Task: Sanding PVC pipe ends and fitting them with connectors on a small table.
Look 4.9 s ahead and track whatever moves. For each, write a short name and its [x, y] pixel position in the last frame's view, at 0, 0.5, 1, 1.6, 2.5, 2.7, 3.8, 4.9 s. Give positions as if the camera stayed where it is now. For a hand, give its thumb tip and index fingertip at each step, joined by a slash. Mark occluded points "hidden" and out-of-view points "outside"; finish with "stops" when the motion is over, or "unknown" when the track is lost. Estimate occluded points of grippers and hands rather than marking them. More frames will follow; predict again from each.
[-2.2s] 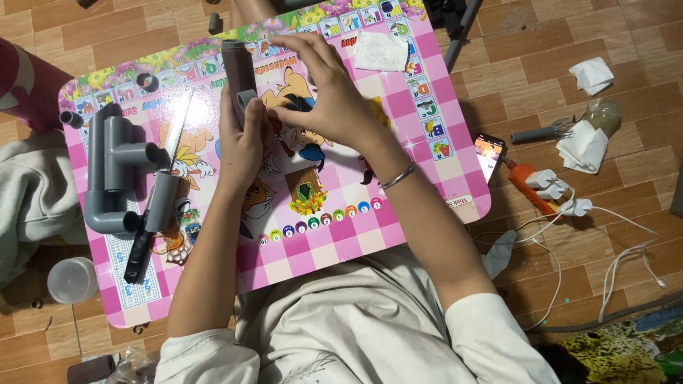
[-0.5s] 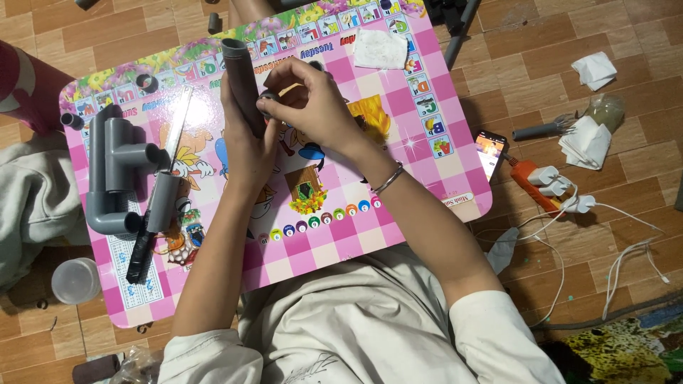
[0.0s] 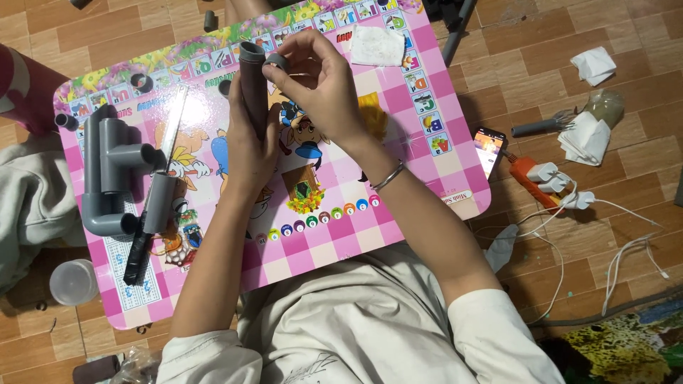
long grey PVC pipe: [254, 87] [244, 90] [242, 87] [235, 86] [236, 84] [233, 84] [235, 86] [229, 87]
dark brown sandpaper sheet: [255, 93] [245, 94] [243, 91] [236, 89] [237, 88] [234, 88] [237, 90] [230, 91]
short grey PVC connector: [276, 64] [269, 105] [268, 110] [265, 108] [264, 100] [262, 98] [258, 95] [252, 100]
left hand: [272, 113]/[243, 72] [279, 117]/[227, 71] [276, 120]/[228, 71] [276, 111]/[222, 68] [268, 110]/[226, 69] [263, 110]/[221, 68] [268, 115]/[222, 71] [265, 110]/[213, 72]
right hand: [268, 76]/[277, 57] [268, 108]/[266, 91] [270, 117]/[267, 103] [268, 118]/[259, 98] [263, 110]/[261, 81] [262, 108]/[259, 79] [266, 104]/[256, 71] [254, 109]/[254, 88]

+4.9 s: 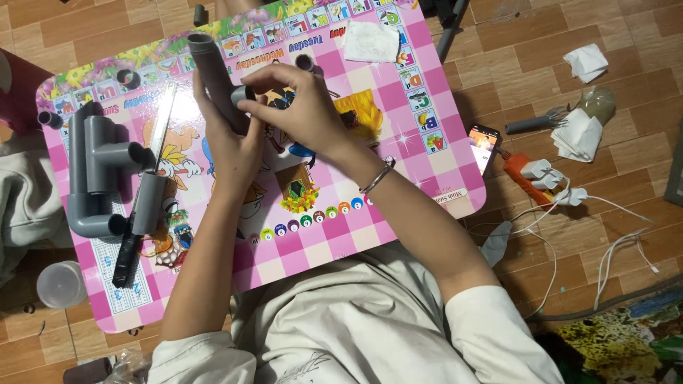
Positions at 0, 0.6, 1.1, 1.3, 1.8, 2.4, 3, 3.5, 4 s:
long grey PVC pipe: [219, 82] [221, 83] [221, 83] [220, 84] [242, 86] [236, 83] [230, 85] [217, 85] [220, 81]
dark brown sandpaper sheet: [220, 86] [222, 87] [222, 86] [221, 88] [243, 91] [237, 87] [232, 90] [218, 89] [220, 85]
short grey PVC connector: [242, 96] [245, 111] [246, 112] [246, 109] [264, 74] [254, 91] [246, 91] [239, 93] [239, 93]
left hand: [256, 106]/[201, 67] [260, 113]/[205, 67] [257, 115]/[202, 68] [258, 116]/[201, 69] [270, 108]/[227, 66] [273, 116]/[221, 66] [264, 110]/[212, 68] [255, 103]/[191, 68] [262, 97]/[203, 57]
right hand: [245, 105]/[245, 83] [245, 123]/[243, 99] [242, 123]/[247, 102] [240, 122]/[245, 102] [254, 87]/[263, 64] [247, 104]/[255, 78] [243, 104]/[249, 79] [245, 105]/[243, 76] [242, 104]/[241, 81]

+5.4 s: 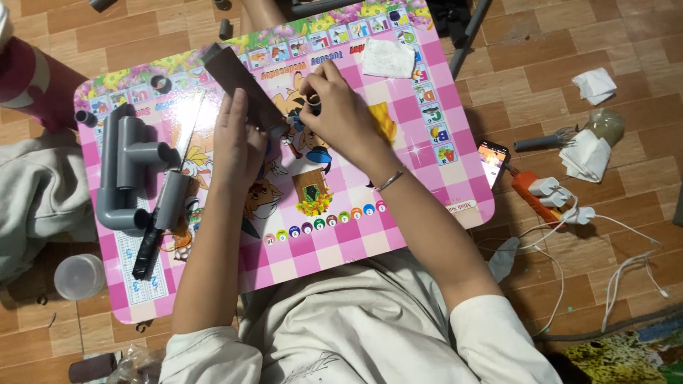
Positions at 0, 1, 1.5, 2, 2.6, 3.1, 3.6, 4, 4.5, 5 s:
long grey PVC pipe: [245, 90] [270, 102] [303, 134] [299, 130] [295, 139] [294, 146] [288, 147] [298, 148] [263, 96] [262, 98]
dark brown sandpaper sheet: [245, 90] [273, 105] [307, 127] [307, 124] [303, 126] [303, 123] [301, 126] [310, 119] [261, 94] [254, 92]
short grey PVC connector: [313, 102] [305, 119] hidden hidden hidden hidden hidden hidden hidden hidden
left hand: [239, 96]/[252, 89] [291, 120]/[270, 82] [306, 135]/[310, 107] [308, 133]/[306, 102] [304, 132]/[305, 116] [299, 122]/[306, 117] [252, 105]/[291, 107] [292, 131]/[301, 105] [258, 110]/[245, 79] [271, 107]/[243, 84]
right hand: [309, 107]/[308, 94] [288, 84]/[281, 82] [311, 62]/[324, 104] [312, 60]/[328, 101] [316, 59]/[326, 100] [317, 52]/[330, 92] [312, 54]/[325, 94] [325, 45]/[336, 86] [288, 83]/[298, 56] [262, 116]/[260, 75]

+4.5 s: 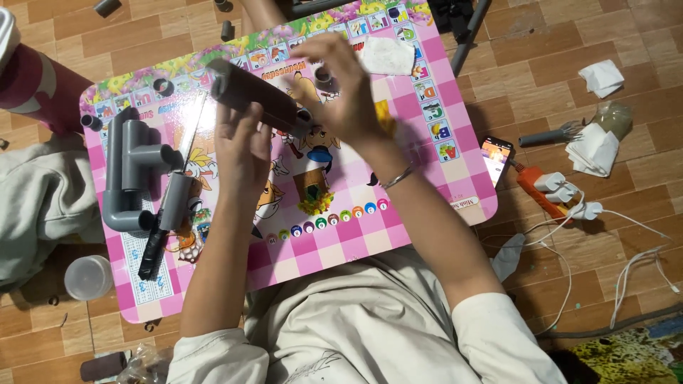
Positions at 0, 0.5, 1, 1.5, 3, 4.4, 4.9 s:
long grey PVC pipe: [259, 98] [257, 100] [270, 87] [262, 103] [225, 103] [233, 100] [239, 92]
dark brown sandpaper sheet: [257, 97] [250, 95] [269, 86] [258, 101] [216, 101] [224, 98] [232, 89]
left hand: [254, 112]/[241, 82] [267, 109]/[238, 87] [272, 103]/[193, 80] [254, 106]/[255, 78] [205, 102]/[207, 82] [206, 99]/[218, 76] [215, 101]/[228, 72]
right hand: [282, 85]/[290, 58] [259, 118]/[254, 78] [267, 112]/[267, 73] [263, 128]/[262, 86] [266, 124]/[262, 96] [274, 125]/[264, 95] [262, 117]/[257, 102]

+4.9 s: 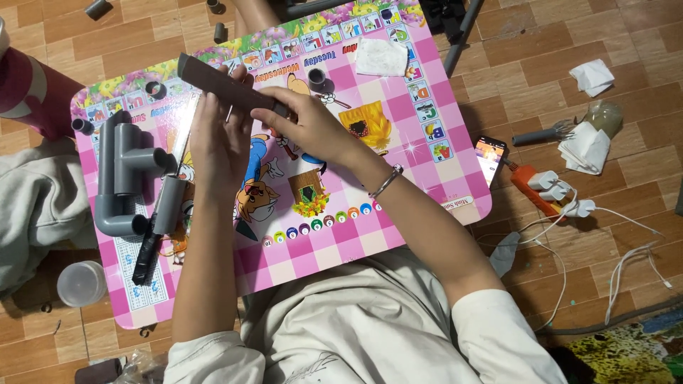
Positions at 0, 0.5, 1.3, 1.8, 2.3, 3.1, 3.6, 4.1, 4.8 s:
long grey PVC pipe: [235, 91] [234, 95] [278, 104] [279, 103] [225, 89] [210, 79] [267, 89] [248, 85] [253, 83]
dark brown sandpaper sheet: [227, 87] [234, 96] [277, 111] [276, 111] [229, 94] [213, 82] [263, 94] [246, 92] [255, 91]
short grey PVC connector: hidden [307, 112] [283, 87] [277, 85] [298, 79] [288, 114] [288, 114] [288, 114] hidden
short grey PVC connector: [319, 81] [319, 81] [319, 81] [319, 81] [319, 81] [319, 81] [301, 58] [307, 70] [313, 80]
left hand: [210, 100]/[223, 71] [248, 104]/[232, 80] [285, 125]/[264, 84] [285, 122]/[263, 84] [251, 101]/[198, 76] [233, 96]/[192, 66] [270, 113]/[252, 74] [260, 100]/[232, 67] [269, 121]/[240, 71]
right hand: [258, 115]/[253, 101] [299, 123]/[297, 97] [287, 101]/[287, 72] [281, 101]/[276, 70] [298, 89]/[300, 72] [337, 78]/[315, 58] [305, 73]/[306, 36] [305, 82]/[298, 57] [275, 132]/[259, 85]

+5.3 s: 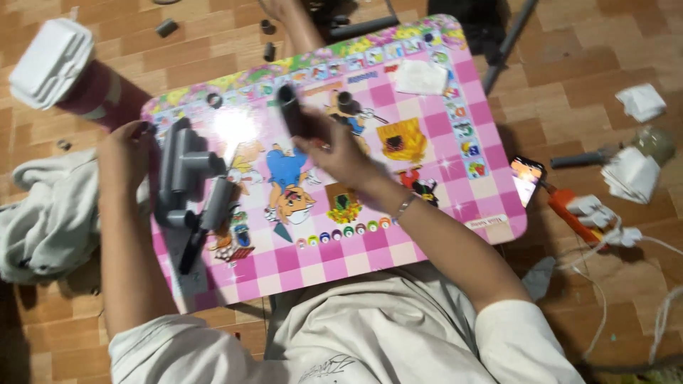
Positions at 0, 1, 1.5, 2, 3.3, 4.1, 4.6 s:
small grey PVC ring: [147, 129] [277, 105] [274, 111] hidden hidden hidden hidden
small grey PVC ring: [215, 100] [215, 100] [215, 100] [215, 100] hidden [269, 115] [266, 112]
left hand: [144, 137]/[141, 123] [274, 111]/[273, 89] [277, 118]/[269, 94] [271, 120]/[275, 96] [232, 121]/[222, 98] [278, 119]/[271, 100] [270, 119]/[271, 100]

